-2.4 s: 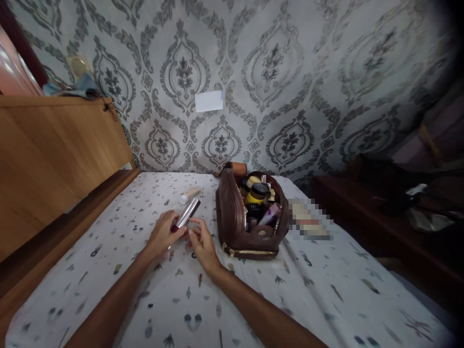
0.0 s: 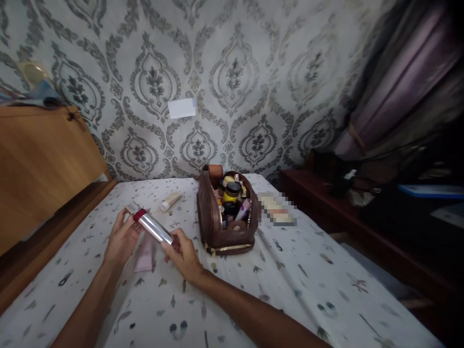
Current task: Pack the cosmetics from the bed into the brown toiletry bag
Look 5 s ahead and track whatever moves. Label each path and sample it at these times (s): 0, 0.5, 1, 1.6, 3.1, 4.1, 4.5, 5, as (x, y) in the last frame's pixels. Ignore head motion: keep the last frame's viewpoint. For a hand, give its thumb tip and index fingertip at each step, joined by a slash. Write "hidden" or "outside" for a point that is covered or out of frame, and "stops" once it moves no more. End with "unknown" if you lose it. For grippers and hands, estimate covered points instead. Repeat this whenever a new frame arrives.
silver bottle with red collar: (153, 227) (166, 224) (214, 203) (231, 194) (221, 212) hidden hidden hidden
left hand: (135, 213)/(134, 207) (156, 207)/(148, 200) (200, 187)/(194, 175) (206, 206)/(210, 191) (207, 214)/(207, 202) (152, 213)/(156, 208) (149, 216)/(150, 214) (163, 208)/(161, 203)
right hand: (162, 242)/(167, 241) (179, 257)/(180, 228) (238, 234)/(234, 207) (234, 195)/(229, 183) (255, 191)/(247, 189) (178, 251)/(170, 248) stops

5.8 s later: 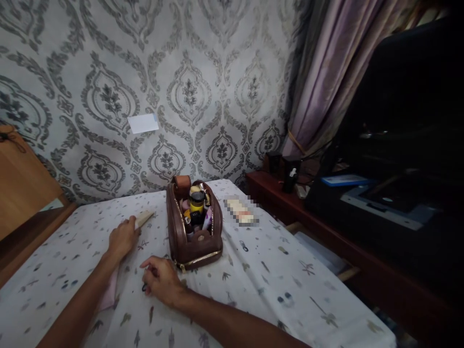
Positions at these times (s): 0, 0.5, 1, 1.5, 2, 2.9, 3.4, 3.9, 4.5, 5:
cream tube with white cap: (143, 219) (134, 233) (130, 253) (133, 255) (134, 253) (125, 261) (125, 282) (130, 276) (136, 259) (135, 266)
left hand: (137, 226)/(136, 223) (125, 240)/(125, 232) (107, 257)/(114, 242) (107, 253)/(116, 241) (106, 250)/(112, 243) (102, 254)/(112, 241) (110, 261)/(120, 239) (109, 253)/(127, 241) (130, 267)/(140, 250) (127, 268)/(138, 252)
right hand: (146, 275)/(137, 270) (143, 262)/(143, 257) (142, 255)/(143, 257) (137, 263)/(144, 254) (137, 264)/(145, 250) (133, 272)/(137, 258) (122, 296)/(124, 280) (126, 285)/(127, 272) (131, 276)/(139, 253) (133, 274)/(138, 258)

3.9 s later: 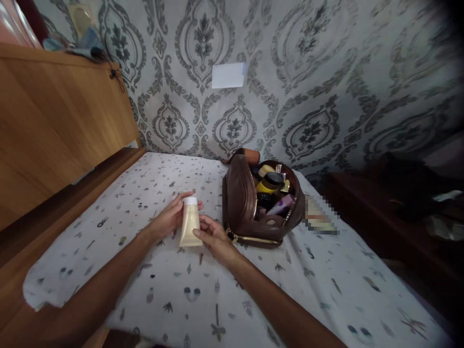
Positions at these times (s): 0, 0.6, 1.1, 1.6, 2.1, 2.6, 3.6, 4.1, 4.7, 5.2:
cream tube with white cap: (191, 223) (197, 212) (198, 218) (196, 221) (191, 217) (192, 215) (199, 219) (199, 218) (199, 217) (198, 210)
left hand: (183, 199)/(194, 194) (196, 218)/(202, 207) (194, 218)/(199, 208) (193, 213)/(194, 209) (189, 204)/(187, 203) (192, 201)/(188, 202) (229, 182)/(224, 179) (243, 177)/(246, 181) (200, 199)/(197, 196) (188, 200)/(184, 193)
right hand: (194, 231)/(191, 220) (198, 226)/(201, 209) (204, 226)/(202, 213) (213, 221)/(207, 216) (210, 220)/(205, 210) (205, 221)/(204, 210) (202, 219)/(205, 215) unknown

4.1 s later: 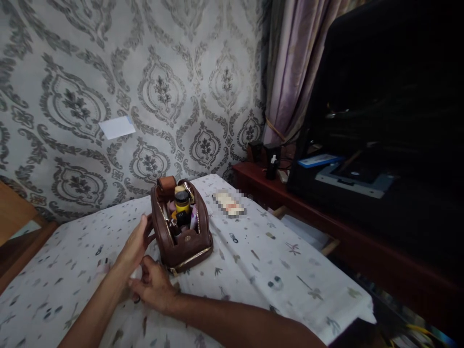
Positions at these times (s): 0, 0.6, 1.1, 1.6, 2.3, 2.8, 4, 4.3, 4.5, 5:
cream tube with white cap: (122, 278) (122, 277) (122, 269) (119, 268) (116, 271) (116, 271) (127, 263) (127, 264) (129, 263) (128, 260)
left hand: (146, 213)/(160, 211) (113, 258)/(118, 253) (104, 265)/(105, 257) (104, 267)/(101, 256) (94, 261)/(103, 259) unknown

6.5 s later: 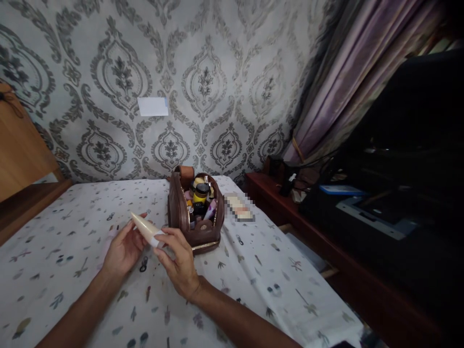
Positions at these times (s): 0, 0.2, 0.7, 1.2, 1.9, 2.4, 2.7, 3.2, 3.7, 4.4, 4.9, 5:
cream tube with white cap: (147, 230) (148, 229) (148, 225) (162, 209) (172, 198) (176, 198) (181, 195) (216, 176) (211, 178) (210, 177) (205, 176) (202, 176)
left hand: (136, 221)/(143, 215) (138, 220)/(143, 214) (139, 217)/(143, 212) (157, 202)/(156, 197) (164, 192)/(164, 191) (162, 192)/(163, 191) (165, 196)/(166, 193) (188, 216)/(192, 207) (189, 219)/(196, 213) stops
right hand: (156, 250)/(152, 239) (158, 249)/(153, 238) (160, 248)/(158, 231) (172, 233)/(175, 215) (181, 220)/(185, 208) (193, 211)/(195, 201) (204, 201)/(205, 191) (234, 187)/(237, 184) (224, 186)/(227, 178) (222, 183)/(228, 181) (228, 171)/(232, 173) (233, 169)/(234, 169)

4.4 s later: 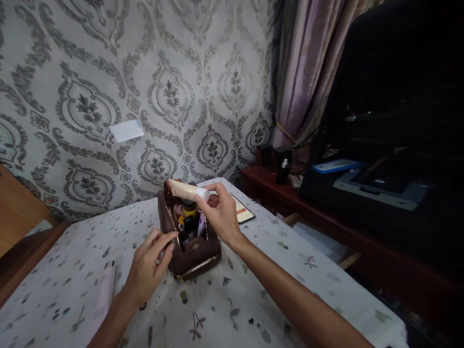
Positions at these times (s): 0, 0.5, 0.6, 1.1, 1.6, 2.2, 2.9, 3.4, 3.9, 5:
cream tube with white cap: (188, 191) (181, 192) (179, 192) (169, 197) (174, 172) (167, 189) (171, 193) (173, 193) (175, 194) (177, 194)
right hand: (197, 197)/(204, 192) (201, 183)/(207, 183) (208, 178)/(210, 177) (176, 196)/(173, 196) (174, 164)/(172, 155) (171, 185)/(169, 185) (173, 188)/(172, 192) (173, 190)/(173, 186) (181, 192)/(177, 190) (185, 185)/(182, 185)

